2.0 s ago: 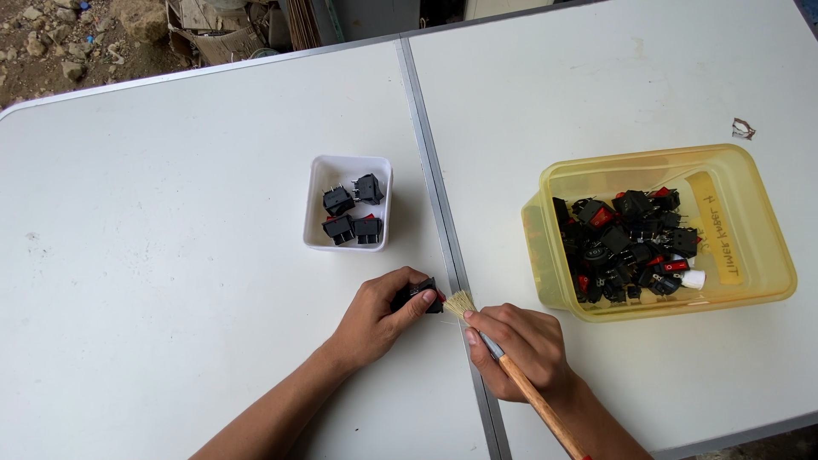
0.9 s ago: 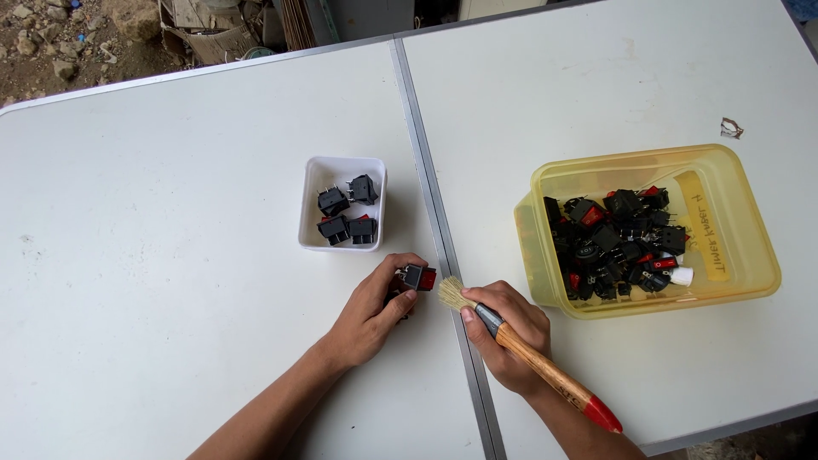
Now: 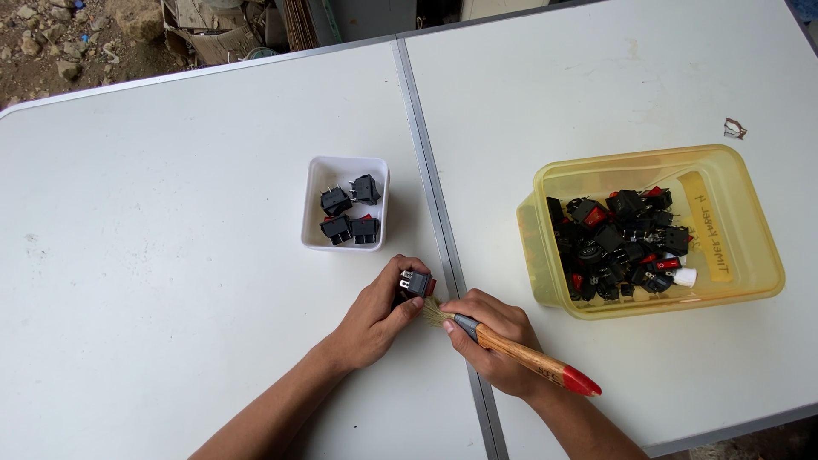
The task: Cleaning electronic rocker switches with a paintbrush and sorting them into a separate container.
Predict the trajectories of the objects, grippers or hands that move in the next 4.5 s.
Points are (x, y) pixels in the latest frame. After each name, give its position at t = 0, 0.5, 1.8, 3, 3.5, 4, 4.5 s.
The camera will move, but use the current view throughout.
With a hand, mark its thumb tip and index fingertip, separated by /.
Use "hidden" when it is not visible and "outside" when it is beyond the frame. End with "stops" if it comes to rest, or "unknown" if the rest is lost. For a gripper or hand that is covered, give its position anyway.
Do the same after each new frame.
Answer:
wooden paintbrush with red tip: (510, 349) (512, 352) (522, 353) (495, 360) (494, 349) (497, 343) (507, 324)
left hand: (417, 300)/(426, 283) (412, 298)/(423, 277) (419, 300)/(418, 274) (431, 305)/(410, 281) (433, 299)/(418, 277) (434, 299)/(425, 273) (431, 295)/(428, 263)
right hand: (448, 323)/(443, 308) (446, 328)/(441, 315) (462, 315)/(468, 293) (452, 318)/(445, 305) (486, 308)/(457, 294) (455, 315)/(464, 294) (458, 305)/(463, 281)

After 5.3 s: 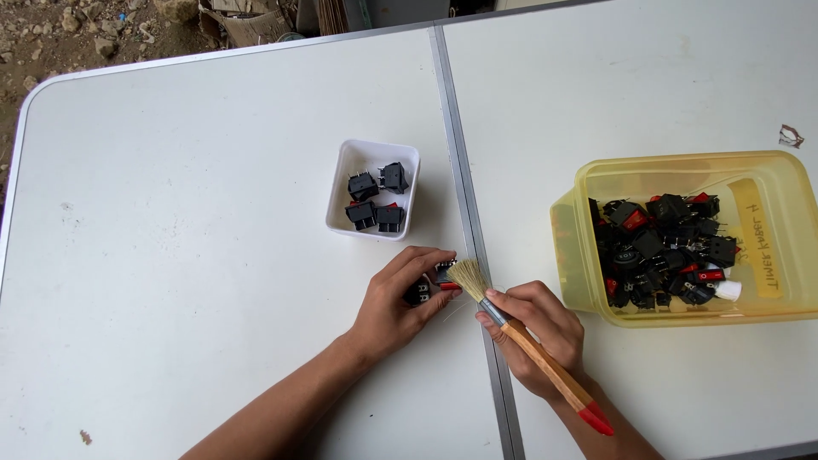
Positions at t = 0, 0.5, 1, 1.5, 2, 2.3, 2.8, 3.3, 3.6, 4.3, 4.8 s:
wooden paintbrush with red tip: (529, 345) (517, 341) (526, 336) (540, 337) (545, 328) (547, 332) (539, 323) (541, 347) (529, 341) (523, 361) (560, 332)
black rocker switch with red button: (447, 275) (413, 230) (379, 198) (351, 172) stops
black rocker switch with red button: (417, 293) (371, 262) (398, 267) (420, 270) (442, 275) (443, 270) (438, 262) (441, 271) (442, 275) (445, 278) (450, 282)
left hand: (456, 292)/(454, 257) (420, 247)/(406, 213) (345, 175)/(365, 153) (430, 286)/(437, 251) (454, 291)/(452, 237) (453, 287)/(446, 245) (441, 278)/(443, 252) (442, 284)/(447, 260) (450, 290)/(451, 262) (445, 292)/(453, 268) (449, 298)/(460, 270)
right hand: (482, 313)/(488, 291) (468, 310)/(474, 295) (475, 306)/(478, 292) (490, 301)/(496, 287) (496, 287)/(503, 275) (506, 294)/(496, 283) (494, 300)/(500, 273) (487, 329)/(480, 303) (482, 316)/(486, 287) (483, 327)/(479, 304) (507, 316)/(497, 291)

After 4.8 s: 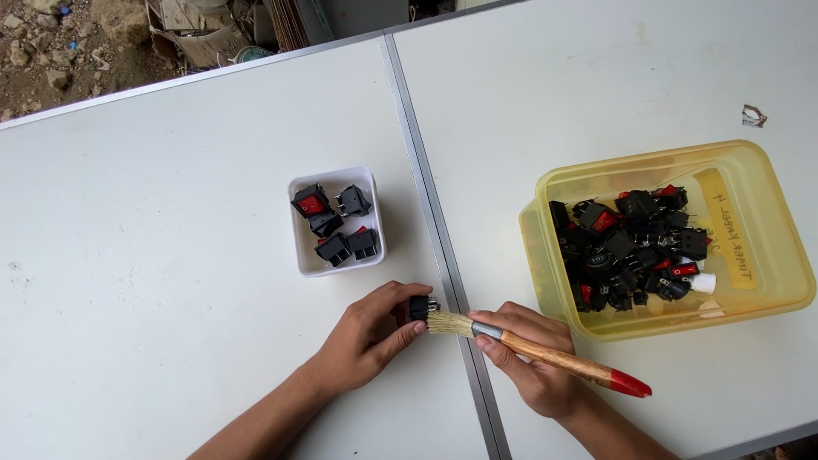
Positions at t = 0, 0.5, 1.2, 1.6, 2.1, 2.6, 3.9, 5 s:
wooden paintbrush with red tip: (537, 351) (549, 354) (541, 355) (537, 343) (533, 347) (533, 354) (538, 358) (521, 364)
right hand: (482, 339)/(470, 313) (489, 341)/(477, 314) (485, 337)/(473, 313) (484, 319)/(478, 297) (480, 324)/(473, 302) (478, 329)/(471, 307) (484, 323)/(482, 300) (470, 344)/(467, 310)

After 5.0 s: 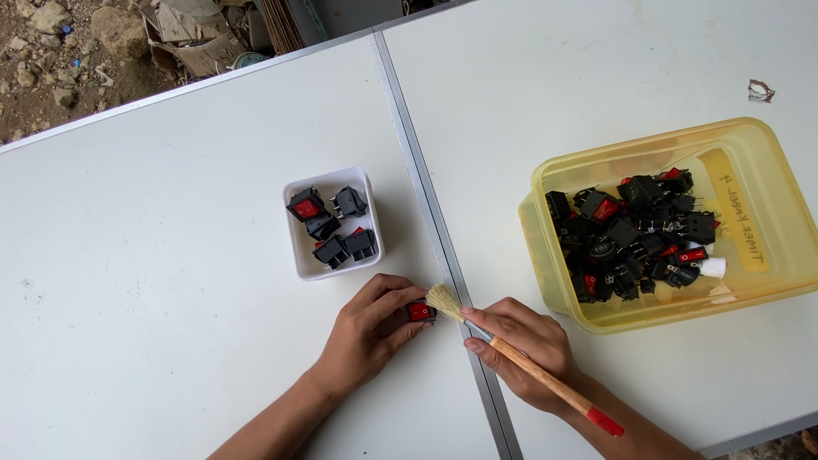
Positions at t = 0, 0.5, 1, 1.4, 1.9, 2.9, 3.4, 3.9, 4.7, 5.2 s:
wooden paintbrush with red tip: (523, 362) (522, 362) (517, 371) (517, 361) (508, 370) (510, 378) (510, 376) (514, 366) (528, 345) (523, 350)
left hand: (424, 324)/(426, 292) (429, 324)/(425, 295) (416, 320)/(424, 293) (413, 323)/(424, 294) (411, 318)/(425, 290) (409, 317)/(424, 290) (404, 319)/(425, 291) (410, 318)/(423, 290) (413, 318)/(423, 290) (417, 314)/(420, 281)
right hand: (471, 343)/(467, 309) (472, 345)/(465, 312) (465, 359)/(453, 327) (469, 342)/(462, 309) (461, 353)/(452, 322) (458, 369)/(445, 339) (458, 369)/(445, 339) (461, 362)/(445, 335) (480, 329)/(472, 296) (469, 337)/(453, 322)

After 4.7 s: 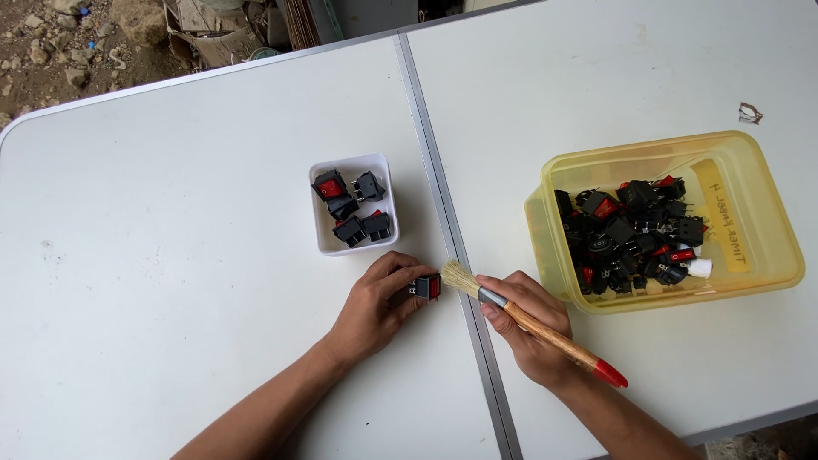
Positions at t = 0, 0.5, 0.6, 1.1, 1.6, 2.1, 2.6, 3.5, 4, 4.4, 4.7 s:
wooden paintbrush with red tip: (532, 323) (527, 326) (529, 318) (536, 302) (525, 285) (517, 325) (520, 328) (511, 338) (523, 344) (518, 335) (517, 333)
black rocker switch with red button: (426, 286) (427, 278) stops
left hand: (423, 298)/(435, 271) (427, 293)/(432, 263) (426, 292)/(432, 264) (424, 291)/(431, 263) (420, 285)/(425, 256) (416, 284)/(428, 256) (423, 287)/(431, 256) (418, 293)/(433, 257) (415, 291)/(427, 253) stops
right hand: (487, 307)/(481, 277) (478, 313)/(463, 299) (481, 303)/(468, 287) (489, 286)/(475, 272) (485, 268)/(467, 261) (472, 302)/(456, 298) (476, 305)/(462, 296) (471, 317)/(459, 299) (482, 316)/(468, 301) (480, 310)/(468, 292) (477, 308)/(468, 289)

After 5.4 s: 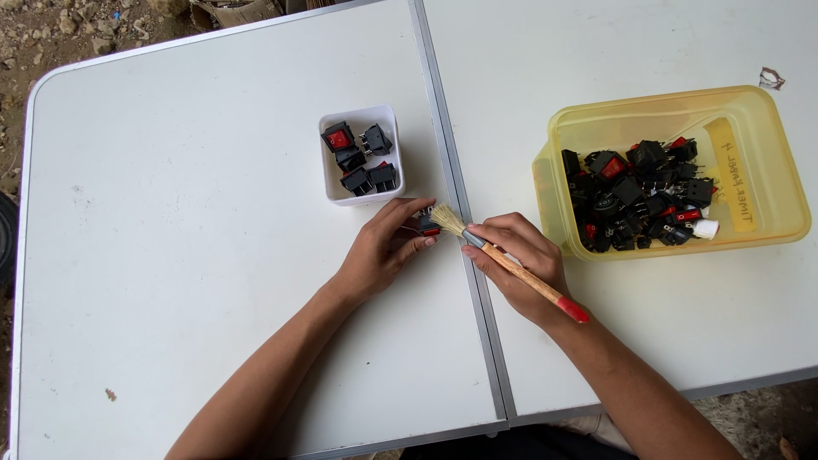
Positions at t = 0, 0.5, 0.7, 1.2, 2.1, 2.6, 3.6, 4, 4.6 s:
wooden paintbrush with red tip: (507, 263) (526, 269) (511, 271) (532, 277) (514, 284) (514, 282) (530, 261) (533, 250) (536, 250)
left hand: (430, 239)/(434, 197) (432, 243)/(437, 205) (432, 245)/(437, 209) (432, 254)/(441, 218) (422, 251)/(437, 221) (426, 255)/(440, 222) (432, 250)/(429, 210) (429, 253)/(432, 218) (431, 254)/(427, 231)
right hand: (470, 246)/(470, 227) (480, 255)/(477, 246) (477, 251)/(476, 233) (488, 255)/(485, 241) (471, 273)/(464, 262) (471, 273)/(466, 262) (481, 245)/(482, 237) (491, 239)/(488, 235) (495, 236)/(490, 230)

